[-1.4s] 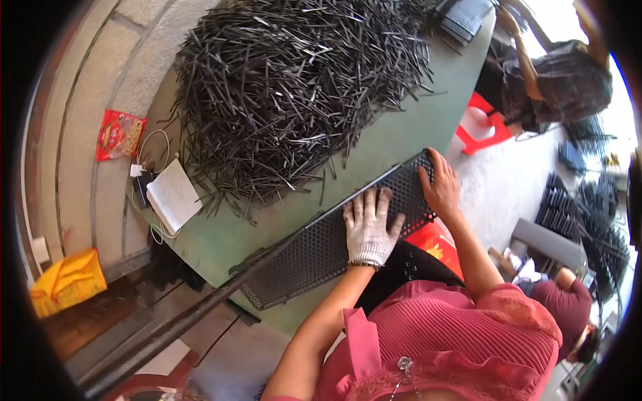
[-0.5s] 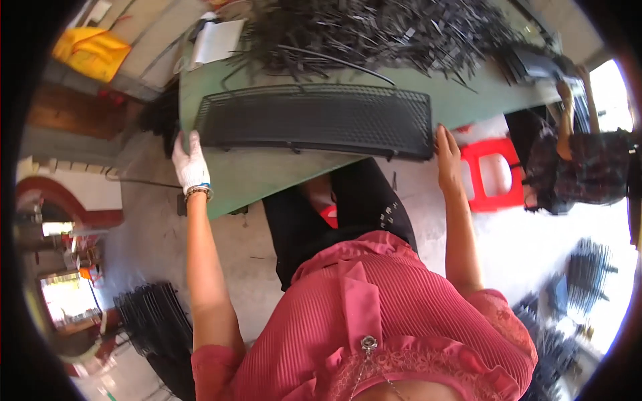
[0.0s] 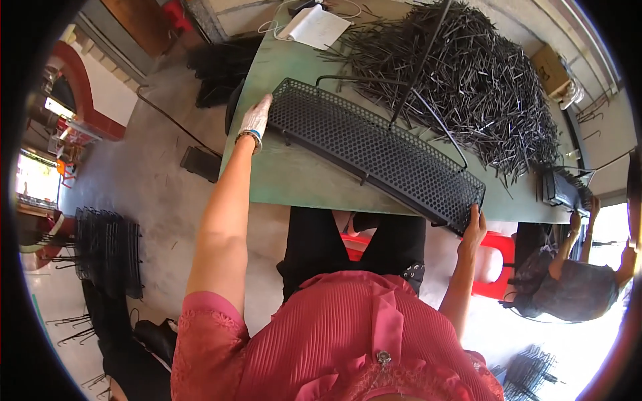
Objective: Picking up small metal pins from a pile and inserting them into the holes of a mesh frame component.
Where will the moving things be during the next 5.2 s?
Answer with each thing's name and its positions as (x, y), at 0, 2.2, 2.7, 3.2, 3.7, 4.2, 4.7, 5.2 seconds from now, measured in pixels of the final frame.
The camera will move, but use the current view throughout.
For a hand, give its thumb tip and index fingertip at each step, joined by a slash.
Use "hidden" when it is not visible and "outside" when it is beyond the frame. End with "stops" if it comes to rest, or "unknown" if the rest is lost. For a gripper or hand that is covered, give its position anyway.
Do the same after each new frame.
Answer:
black perforated mesh frame with rod: (376, 150) (382, 163) stops
left hand: (268, 94)/(261, 102) (215, 118)/(210, 120) (303, 7)/(348, 13) (312, 20)/(341, 19) (396, 76)/(354, 45) (406, 119)/(387, 81) (300, 83)/(346, 67) (303, 93)/(337, 77)
right hand: (476, 206)/(470, 204) (484, 189)/(478, 193) (487, 188)/(480, 193) (492, 176)/(484, 177) (375, 160)/(382, 149) (370, 184)/(369, 178) (351, 178)/(353, 165) (354, 191)/(355, 181)

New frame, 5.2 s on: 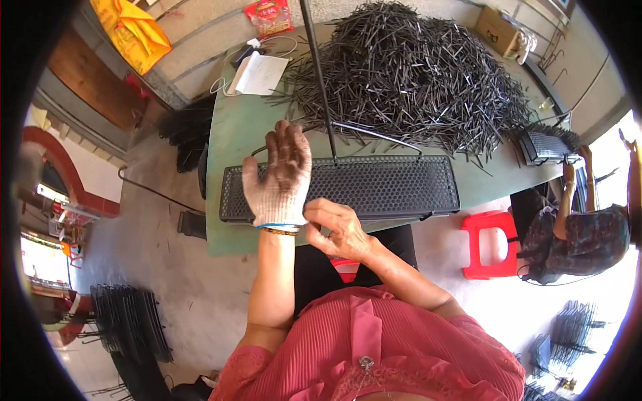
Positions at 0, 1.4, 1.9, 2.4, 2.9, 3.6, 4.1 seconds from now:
bunch of thin black metal pins: hidden hidden hidden hidden (381, 58) (333, 111) (297, 135)
left hand: (245, 155)/(269, 131) (385, 46)/(383, 12) (369, 63)/(371, 35) (381, 62)/(398, 28) (371, 68)/(384, 45) (321, 119)/(344, 100) (276, 140)/(303, 123)
right hand: (311, 228)/(307, 220) (470, 199)/(471, 196) stops

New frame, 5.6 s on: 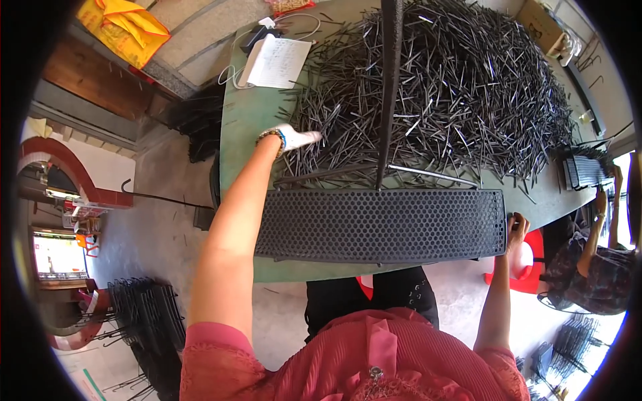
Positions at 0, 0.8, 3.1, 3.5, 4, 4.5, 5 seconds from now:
bunch of thin black metal pins: (313, 140) (307, 124) (289, 125) (288, 109) (282, 111) (297, 119) (289, 116)
left hand: (320, 137)/(288, 129) (307, 142)/(290, 115) (289, 121)/(296, 120) (305, 113)/(301, 107) (301, 113)/(301, 110) (310, 121)/(308, 123) (295, 129)/(290, 120)

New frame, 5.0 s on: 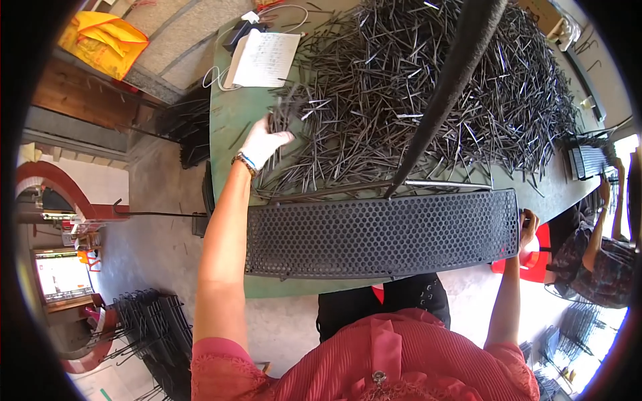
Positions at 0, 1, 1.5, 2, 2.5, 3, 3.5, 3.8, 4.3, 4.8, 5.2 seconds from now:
black perforated mesh frame with rod: (381, 237) (381, 237) (381, 237) (381, 237) (381, 237) (381, 237) (384, 233) (386, 210) (387, 225) (376, 229) (377, 224)
bunch of thin black metal pins: (282, 118) (276, 134) (272, 125) (253, 124) (274, 242) (256, 288) (240, 280) (242, 278) (254, 297) (223, 270) (241, 234)
left hand: (289, 133)/(283, 123) (282, 117)/(281, 115) (283, 115)/(280, 114) (247, 100)/(256, 104) (262, 216)/(276, 211) (247, 271)/(253, 267) (233, 262)/(240, 265) (239, 260)/(243, 263) (255, 279)/(260, 285) (233, 267)/(235, 264) (249, 241)/(247, 236)
right hand: (524, 214)/(525, 212) (523, 215)/(525, 212) (524, 215)/(526, 211) (521, 210)/(523, 207) (517, 200)/(518, 197) (518, 198)/(520, 195) (520, 217)/(510, 207) (517, 217)/(507, 208) (517, 213)/(511, 206) (531, 202)/(523, 192) (538, 202)/(529, 189)

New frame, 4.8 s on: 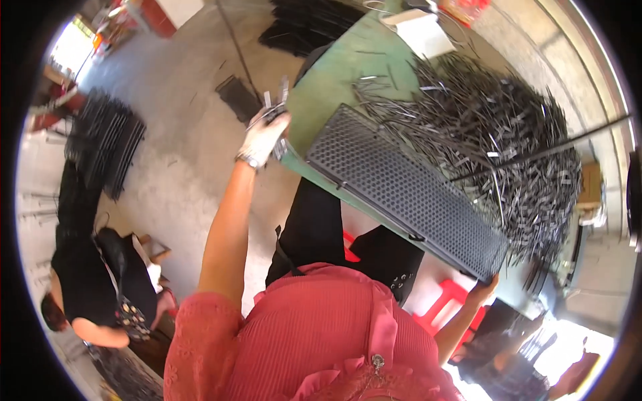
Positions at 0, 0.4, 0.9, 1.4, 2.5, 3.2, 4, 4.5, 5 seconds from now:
bunch of thin black metal pins: (274, 113) (313, 105) (321, 105) (327, 107) (362, 78) (311, 93) (307, 114) (306, 123) (305, 124)
left hand: (288, 118)/(286, 119) (314, 115)/(314, 111) (328, 116)/(319, 105) (334, 119)/(327, 109) (355, 82)/(355, 77) (319, 97)/(313, 85) (322, 122)/(319, 110) (320, 128)/(313, 111) (321, 126)/(313, 109)
right hand: (498, 276)/(494, 267) (503, 278)/(500, 268) (503, 278)/(499, 267) (504, 279)/(502, 270) (494, 278)/(489, 269) (495, 277)/(490, 270) (498, 270)/(491, 266) (485, 220)/(491, 213) (304, 110)/(311, 94)

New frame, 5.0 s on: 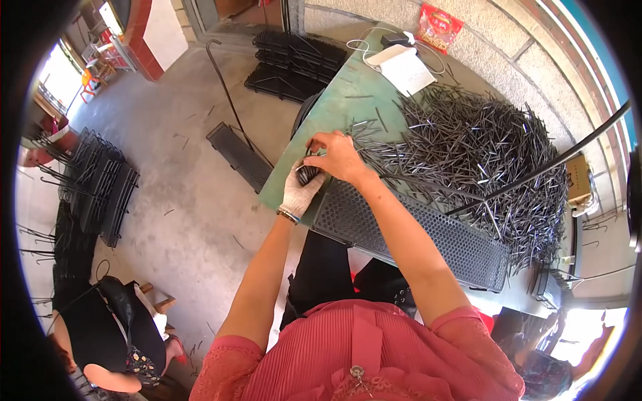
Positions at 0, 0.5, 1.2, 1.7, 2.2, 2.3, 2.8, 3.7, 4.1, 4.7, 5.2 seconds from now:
bunch of thin black metal pins: (307, 173) (312, 168) (310, 166) (311, 167) (310, 167) (311, 167) (319, 165) (319, 165) (316, 165) stops
right hand: (308, 162)/(313, 146) (329, 131)/(331, 125) (328, 136)/(326, 138) (365, 152)/(367, 151) (364, 156)/(367, 153) (364, 156)/(367, 153) (360, 160)/(360, 157) (350, 163)/(355, 164) (348, 167)/(355, 167) (352, 161)/(357, 145) (349, 167)/(351, 156)

